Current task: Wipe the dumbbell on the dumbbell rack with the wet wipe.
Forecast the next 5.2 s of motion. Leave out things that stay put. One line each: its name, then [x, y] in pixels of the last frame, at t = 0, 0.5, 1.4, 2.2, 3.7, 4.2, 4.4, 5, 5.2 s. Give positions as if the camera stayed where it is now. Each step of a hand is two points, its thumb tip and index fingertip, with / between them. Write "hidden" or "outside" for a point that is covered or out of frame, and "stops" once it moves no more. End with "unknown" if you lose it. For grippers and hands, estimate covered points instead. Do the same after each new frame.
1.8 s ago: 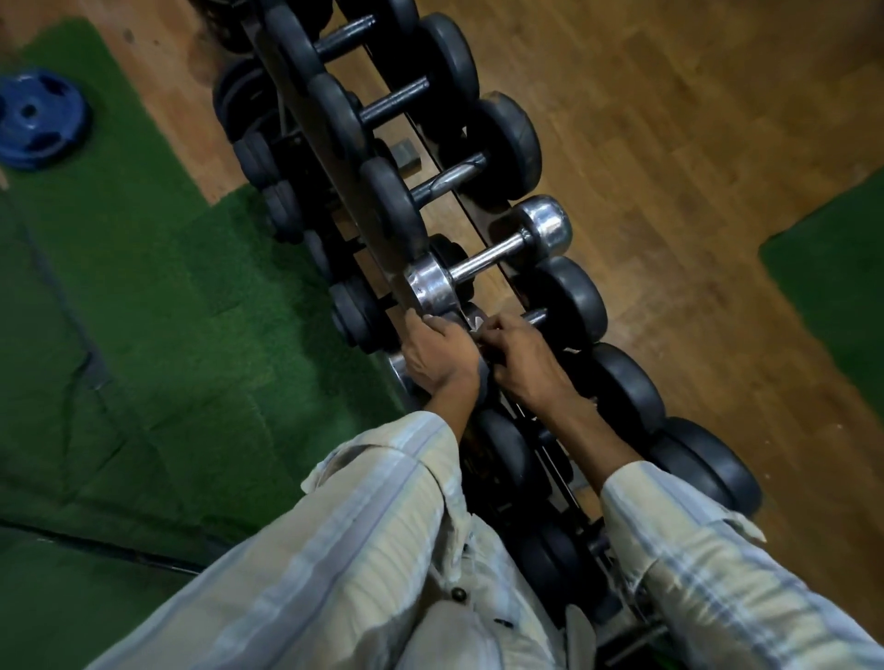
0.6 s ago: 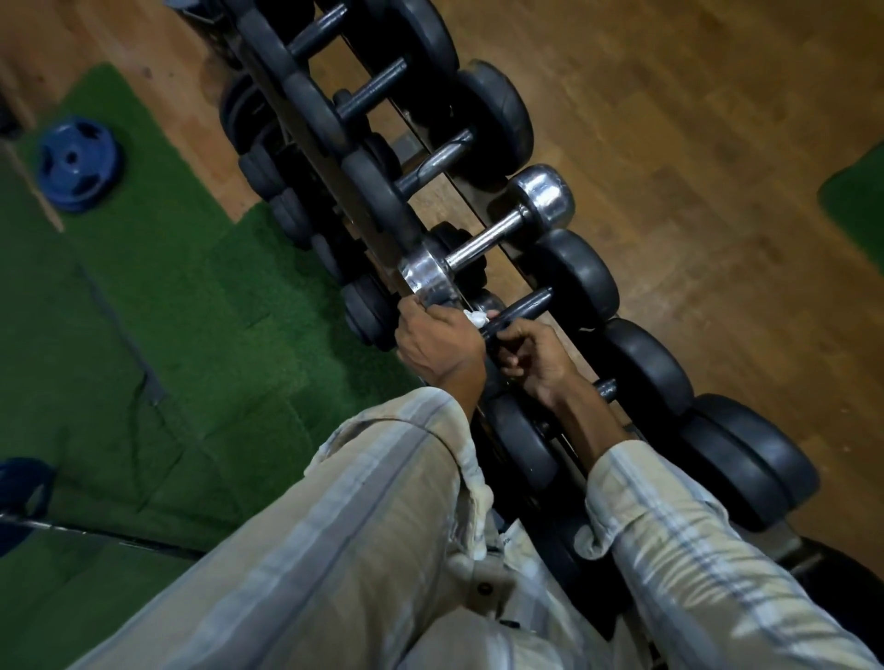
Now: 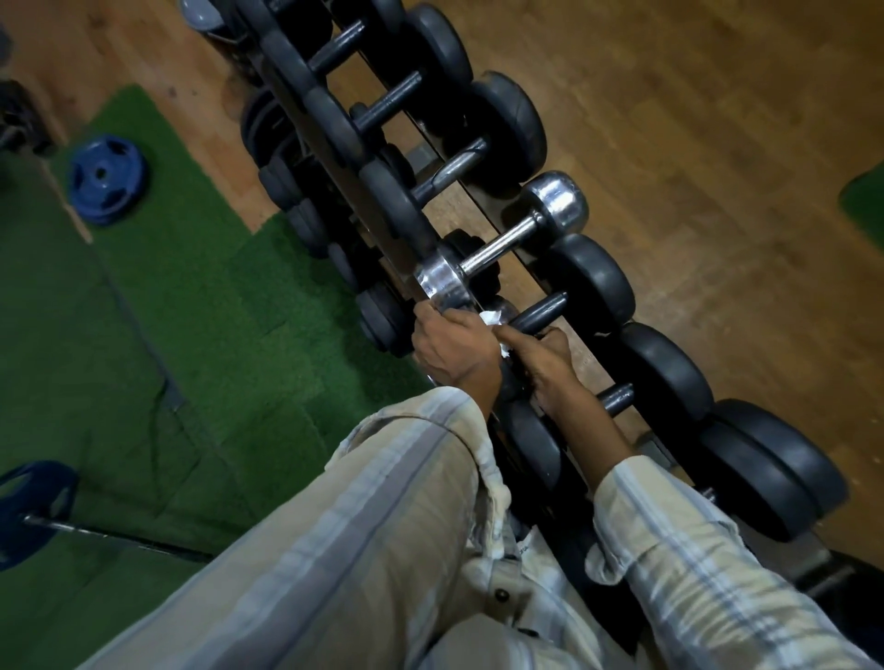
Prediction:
white wet wipe: [492, 319] [490, 324] [553, 283] [574, 296] [549, 292] [521, 347] [515, 336] [568, 298] [553, 300]
right hand: [487, 330]/[503, 336] [503, 348]/[496, 337] [562, 306]/[565, 291] [572, 299]/[565, 314] [554, 322]/[537, 304] [512, 354]/[511, 358] [502, 336]/[530, 344] [549, 299]/[555, 305] [557, 307]/[544, 299]

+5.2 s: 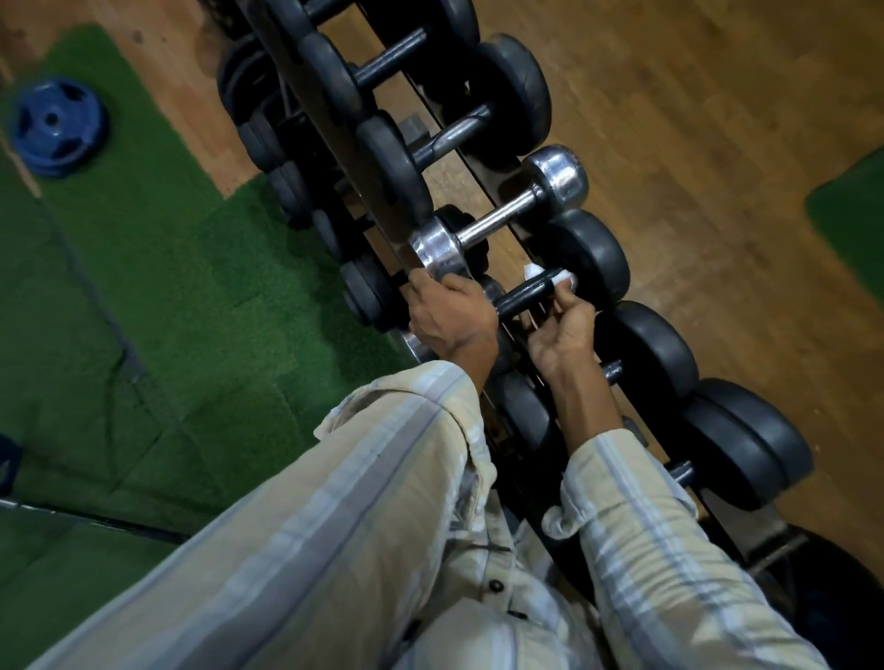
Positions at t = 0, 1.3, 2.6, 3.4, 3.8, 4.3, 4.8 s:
white wet wipe: [550, 278] hidden [551, 399] [554, 391] [562, 402] hidden hidden
left hand: [442, 282]/[433, 278] [504, 345]/[451, 346] [504, 345]/[464, 356] stops
right hand: [553, 284]/[540, 277] [547, 404]/[541, 392] [570, 445]/[560, 419] [536, 387]/[546, 392] [549, 406]/[564, 402] [558, 419]/[541, 397] [601, 393]/[596, 366]

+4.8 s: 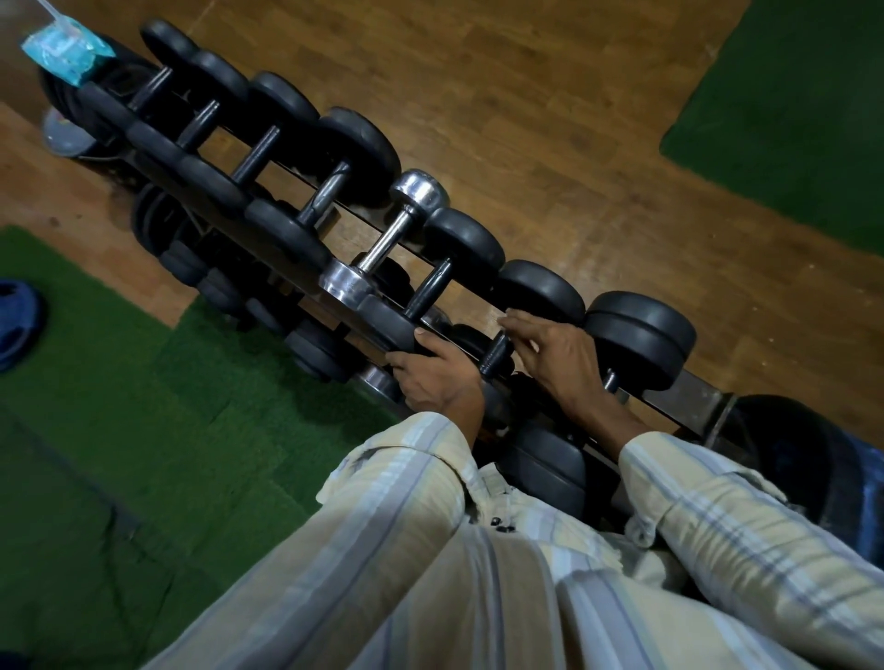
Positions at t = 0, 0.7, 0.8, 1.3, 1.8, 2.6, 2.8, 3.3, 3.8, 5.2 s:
white wet wipe: hidden [513, 316] [518, 314] [524, 323] [531, 332] [529, 334] [507, 314] hidden hidden [533, 328]
left hand: [417, 329]/[392, 355] [416, 332]/[383, 355] [417, 332]/[385, 356] [418, 331]/[385, 354] [416, 332]/[384, 357] [419, 331]/[385, 358] [418, 329]/[385, 356] [418, 329]/[386, 356] [417, 331]/[384, 357] [446, 352]/[430, 377]
right hand: [513, 339]/[498, 319] [521, 320]/[521, 306] [524, 319]/[527, 311] [517, 363]/[507, 364] [530, 332]/[534, 338] [526, 340]/[529, 342] [528, 332]/[513, 333] [512, 333]/[499, 368] [515, 316]/[508, 321] [536, 342]/[532, 339]

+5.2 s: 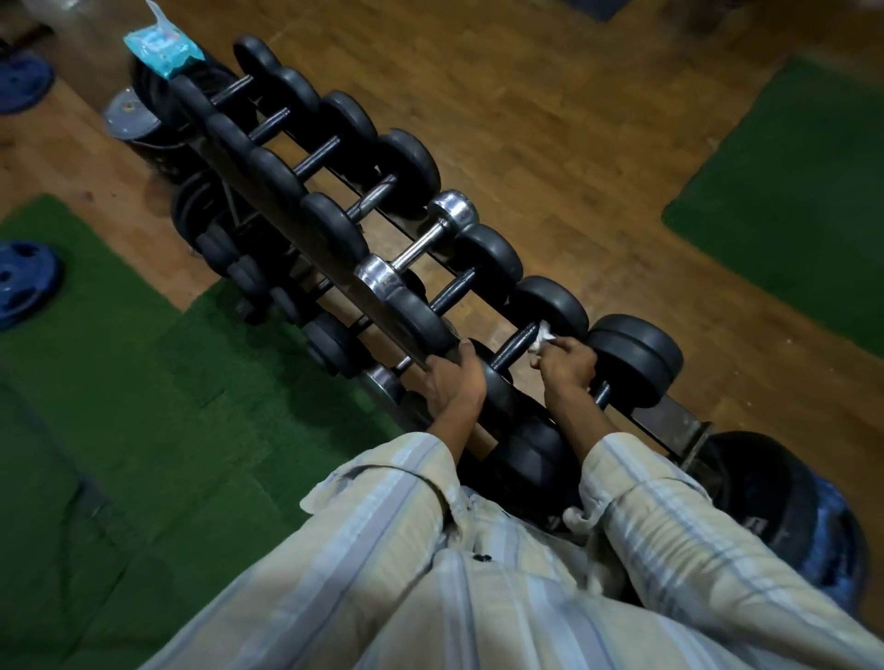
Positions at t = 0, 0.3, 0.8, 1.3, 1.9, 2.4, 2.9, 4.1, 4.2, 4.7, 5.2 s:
white wet wipe: [541, 336] [513, 372] [561, 387] [598, 430] [585, 433] [562, 425] [559, 427] [562, 426] [557, 421] stops
left hand: [463, 342]/[444, 366] [465, 347]/[443, 366] [496, 402]/[465, 390] [541, 467]/[522, 425] [534, 432]/[515, 416] [527, 430]/[523, 428] [532, 426]/[522, 424] stops
right hand: [543, 349]/[540, 345] [516, 390]/[521, 379] [569, 401]/[572, 384] [597, 440]/[600, 435] [590, 439]/[597, 440] [565, 428]/[568, 425] [568, 432]/[570, 431] [585, 448]/[586, 446] [567, 428]/[574, 431] [556, 423]/[588, 421] [567, 427]/[552, 417]

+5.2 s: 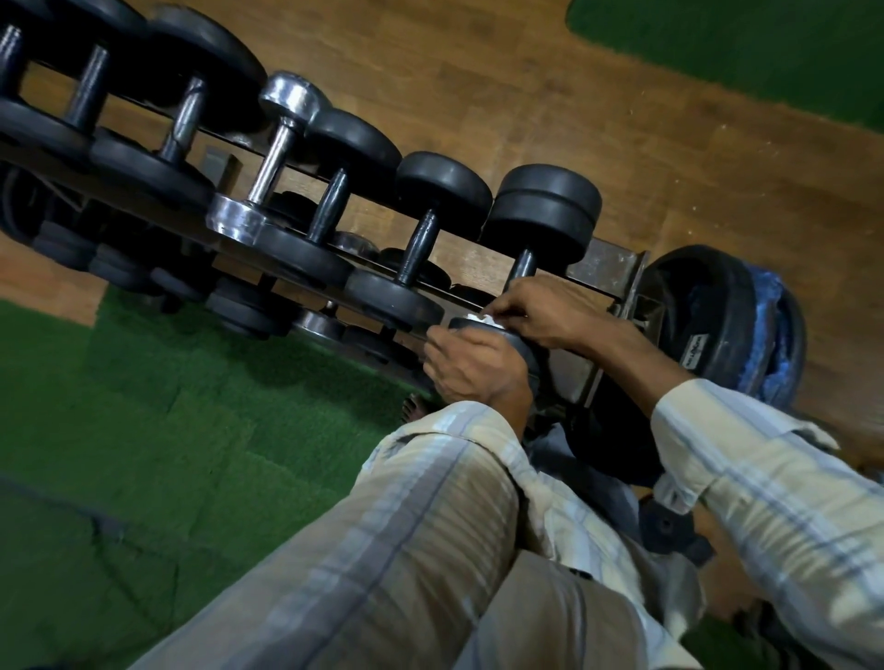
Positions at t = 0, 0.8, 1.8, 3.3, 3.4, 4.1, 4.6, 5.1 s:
white wet wipe: [483, 319] [511, 261] hidden [525, 313] [522, 310] [500, 286] [522, 309] [529, 319]
right hand: [496, 317]/[479, 312] [520, 265]/[518, 263] [528, 276]/[535, 269] [522, 336]/[530, 335] [523, 328]/[528, 321] [516, 294]/[500, 295] [502, 329]/[522, 321] [528, 327]/[530, 314]

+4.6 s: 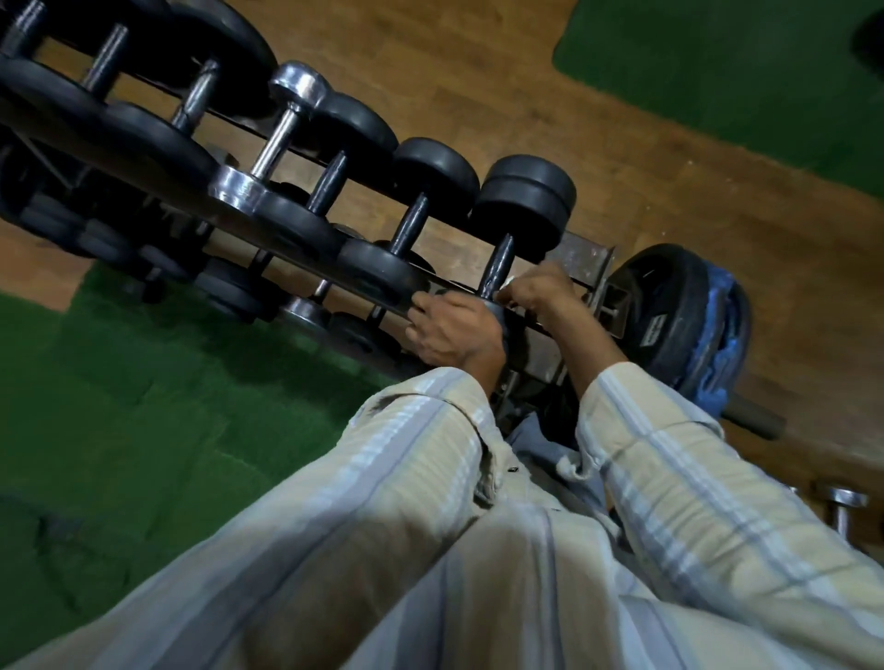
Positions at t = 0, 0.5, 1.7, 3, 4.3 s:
white wet wipe: [506, 286] [511, 289] [363, 369] [494, 379] hidden
left hand: [446, 296]/[435, 302] [441, 301]/[436, 306] [360, 377]/[363, 370] [467, 408]/[469, 389] [462, 417]/[469, 391]
right hand: [486, 302]/[505, 300] [510, 296]/[512, 286] [359, 374]/[367, 369] [477, 371]/[497, 375] [460, 373]/[477, 379]

